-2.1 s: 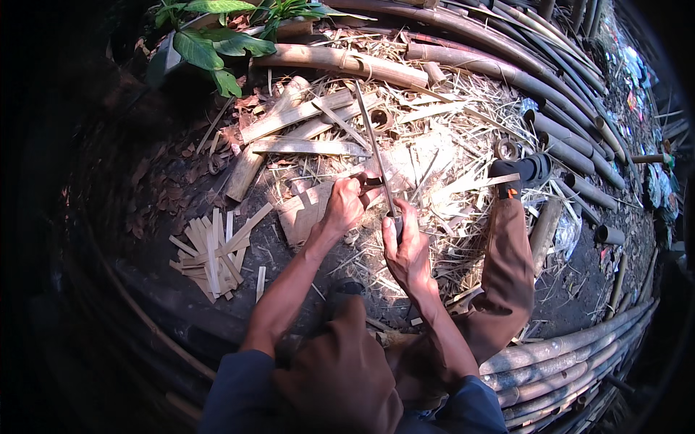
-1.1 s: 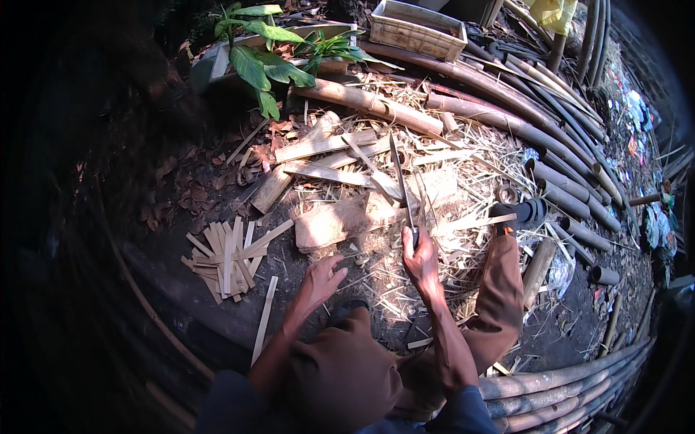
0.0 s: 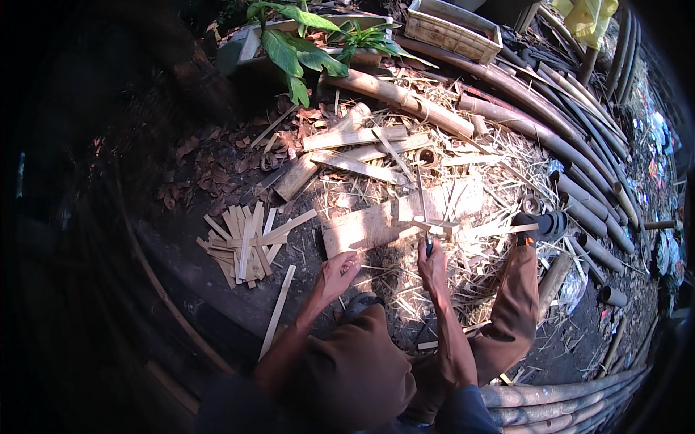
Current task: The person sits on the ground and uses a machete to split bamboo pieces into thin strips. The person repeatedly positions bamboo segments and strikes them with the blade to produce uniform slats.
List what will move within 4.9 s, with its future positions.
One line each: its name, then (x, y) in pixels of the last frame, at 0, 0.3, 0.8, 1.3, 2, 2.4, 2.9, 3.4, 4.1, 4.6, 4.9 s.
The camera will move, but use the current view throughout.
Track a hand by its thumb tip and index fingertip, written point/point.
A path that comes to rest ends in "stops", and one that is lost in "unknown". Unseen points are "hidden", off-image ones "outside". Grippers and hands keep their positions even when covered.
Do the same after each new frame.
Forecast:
machete with dark handle: (424, 208) (413, 216) (424, 223) (395, 231) (400, 233) (401, 227) (377, 205) (397, 233) (389, 217) (365, 240) (464, 215)
flat bamboo slat: (410, 225) (413, 210) (373, 216) (384, 222) (383, 208) (381, 202) (382, 207) (382, 203) (386, 227) (385, 234) (370, 227)
split bamboo piece: (440, 228) (461, 228) stops
left hand: (359, 266)/(354, 254) (421, 220)/(414, 196) (355, 201)/(353, 198) (374, 219)/(367, 222) (369, 192)/(367, 179) (373, 195)/(370, 187) (370, 199)/(364, 196) (379, 196)/(372, 189) (377, 253)/(378, 242) (375, 243)/(380, 253) (373, 247)/(374, 232)
right hand: (423, 240)/(423, 250) (406, 238)/(415, 244) (423, 252)/(429, 253) (391, 270)/(401, 265) (395, 268)/(399, 271) (393, 263)/(399, 265) (378, 256)/(385, 252) (390, 270)/(397, 268) (418, 252)/(425, 247) (404, 268)/(412, 267) (457, 252)/(457, 258)

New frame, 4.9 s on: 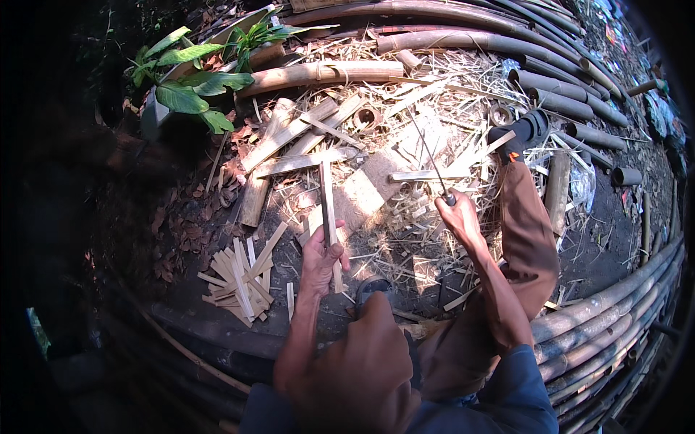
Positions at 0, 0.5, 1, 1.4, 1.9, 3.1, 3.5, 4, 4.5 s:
machete with dark handle: (431, 159) (403, 213) (374, 222) (327, 206) (366, 210) (360, 206) (343, 198) (367, 203) (378, 187)
flat bamboo slat: (329, 220) (343, 189) (330, 194) (342, 203) (324, 192) (318, 191) (318, 193) (326, 192) (331, 188)
left hand: (338, 241)/(338, 222) (331, 185)/(328, 175) (296, 186)/(307, 193) (307, 198)/(318, 208) (295, 182)/(304, 192) (281, 179)/(292, 188) (286, 182)/(296, 190) (293, 181)/(298, 186) (336, 189)/(333, 183)
right hand: (440, 201)/(445, 207) (411, 254)/(418, 235) (384, 256)/(390, 253) (352, 246)/(357, 241) (378, 237)/(378, 245) (372, 232)/(376, 240) (364, 236)/(369, 238) (378, 232)/(384, 240) (396, 227)/(407, 222)

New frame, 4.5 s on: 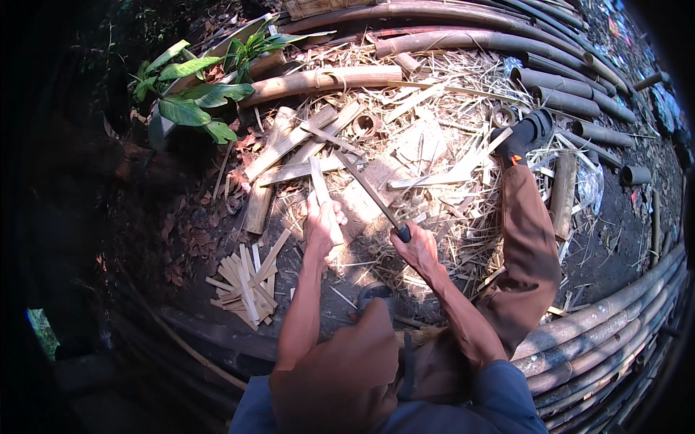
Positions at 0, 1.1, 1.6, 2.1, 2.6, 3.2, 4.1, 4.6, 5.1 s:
machete with dark handle: (372, 195) (424, 138) (390, 187) (371, 190) (365, 188) (364, 184) (355, 189) (378, 218) (374, 222)
flat bamboo slat: (325, 199) (297, 233) (330, 199) (363, 208) (365, 209) (369, 208) (365, 217) (348, 218) (336, 216)
left hand: (330, 200)/(327, 193) (295, 239)/(303, 228) (338, 195)/(327, 177) (373, 213)/(370, 208) (371, 215)/(370, 205) (374, 215)/(373, 201) (370, 222)/(366, 208) (331, 216)/(335, 223) (300, 212)/(310, 217)
right hand: (391, 235)/(402, 229) (431, 193)/(439, 201) (398, 250)/(407, 215) (388, 225)/(376, 222) (382, 226)/(371, 222) (380, 230)/(379, 210) (372, 240)/(380, 212) (385, 246)/(391, 251) (383, 242)/(389, 250)

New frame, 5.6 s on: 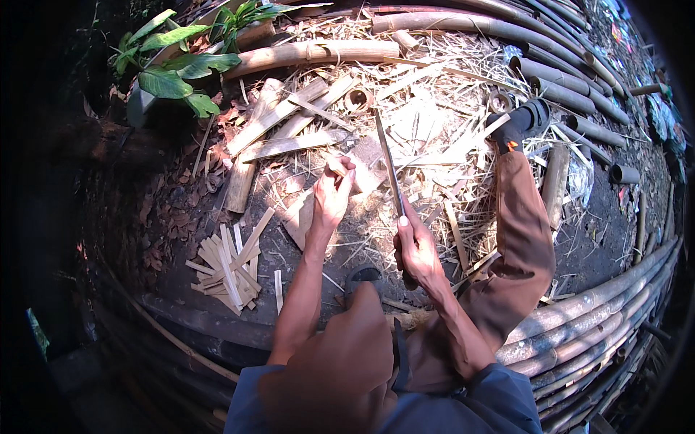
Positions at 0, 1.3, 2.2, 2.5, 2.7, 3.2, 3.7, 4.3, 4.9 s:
machete with dark handle: (391, 179) (369, 162) (364, 152) (346, 159) (356, 157) (331, 154) (359, 182) (358, 190) (352, 187)
flat bamboo slat: (338, 168) (360, 184) (356, 181) (344, 184) (353, 186) (326, 214) (344, 206) (352, 186) (355, 188)
thin pale bamboo slat: hidden hidden hidden hidden hidden hidden hidden (370, 179) (380, 140)
left hand: (351, 171)/(349, 169) (365, 186)/(372, 173) (369, 189)/(370, 170) (356, 182)/(360, 169) (372, 206)/(352, 172) (327, 223)/(320, 209) (321, 216)/(323, 217) (362, 222)/(296, 166) (325, 188)/(320, 173)
right hand: (400, 221)/(401, 197) (383, 206)/(374, 219) (380, 204)/(378, 180) (370, 201)/(366, 178) (377, 210)/(375, 191) (358, 205)/(373, 175) (372, 210)/(371, 215) (369, 223)/(370, 216) (365, 217)/(362, 224)

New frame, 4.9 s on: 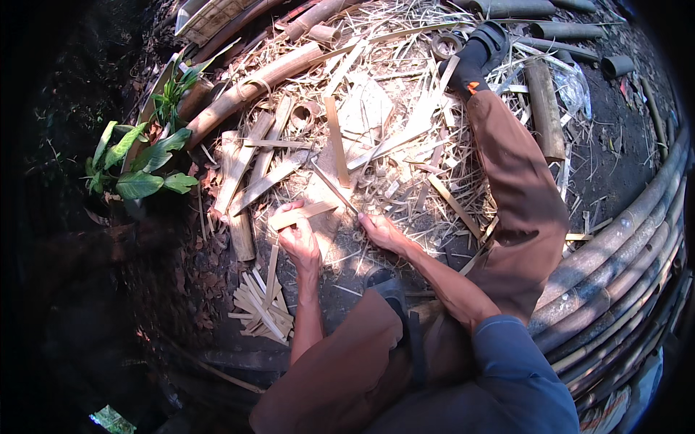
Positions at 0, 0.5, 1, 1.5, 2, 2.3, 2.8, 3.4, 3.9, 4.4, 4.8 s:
machete with dark handle: (337, 192) (304, 227) (352, 209) (399, 181) (392, 187) (375, 194) (354, 213) (354, 211) (355, 212) (361, 195) (370, 199)
flat bamboo slat: (302, 215) (303, 217) (299, 212) (293, 202) stops
thin pale bamboo slat: (337, 141) (333, 136) (333, 136) (328, 137) (327, 133) (264, 187) (298, 212) (303, 213) (306, 211) (324, 152) (332, 161)
left hand: (298, 212)/(289, 200) (268, 230)/(283, 226) (252, 228)/(262, 219) (344, 156)/(337, 142) (344, 153)/(343, 155) (252, 175)/(256, 170) (271, 221)/(274, 213) (273, 226)/(285, 223) (284, 218)/(291, 217) (313, 188)/(318, 186) (336, 202)/(326, 198)
right hand: (359, 217)/(362, 223) (340, 258)/(350, 248) (372, 230)/(383, 240) (414, 220)/(413, 230) (406, 223)/(408, 232) (393, 226)/(400, 234) (374, 241)/(389, 249) (368, 227)/(375, 237) (373, 232)/(384, 245) (379, 223)/(391, 236) (384, 222)/(394, 234)

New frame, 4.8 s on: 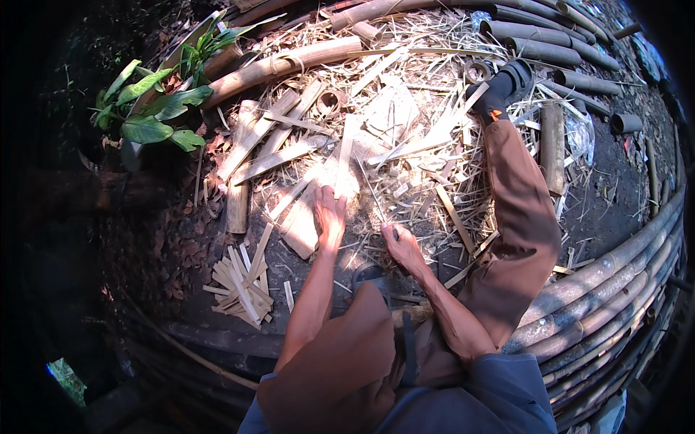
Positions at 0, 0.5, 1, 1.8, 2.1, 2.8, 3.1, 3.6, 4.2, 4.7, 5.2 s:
machete with dark handle: (376, 201) (347, 212) (331, 210) (364, 205) (354, 204) (367, 203) (374, 206) (374, 206) (369, 207) (362, 205) (368, 186)
flat bamboo slat: (293, 193) (293, 193) (293, 193) (293, 193) (293, 193) (293, 193) (293, 193) (304, 187) (313, 215) (307, 202) (312, 188)
thin pale bamboo slat: (344, 157) (303, 205) (311, 195) (316, 189) (312, 195) (252, 246) (238, 271) stops
left hand: (341, 198)/(332, 192) (275, 211)/(285, 212) (284, 198)/(298, 198) (285, 192)/(300, 194) (283, 198)/(297, 201) (246, 289)/(256, 280) (278, 294)/(290, 291) (292, 204)/(286, 193) (303, 234)/(307, 232) (287, 209)/(280, 201) (330, 181)/(327, 174)
right hand: (385, 225)/(391, 239) (363, 240)/(375, 249) (357, 241)/(362, 246) (370, 230)/(375, 239) (367, 228)/(373, 240) (381, 224)/(389, 238) (384, 223)/(393, 238) (389, 232)/(388, 246) (382, 239)/(386, 242) (374, 230)/(386, 234) (378, 221)/(382, 198)

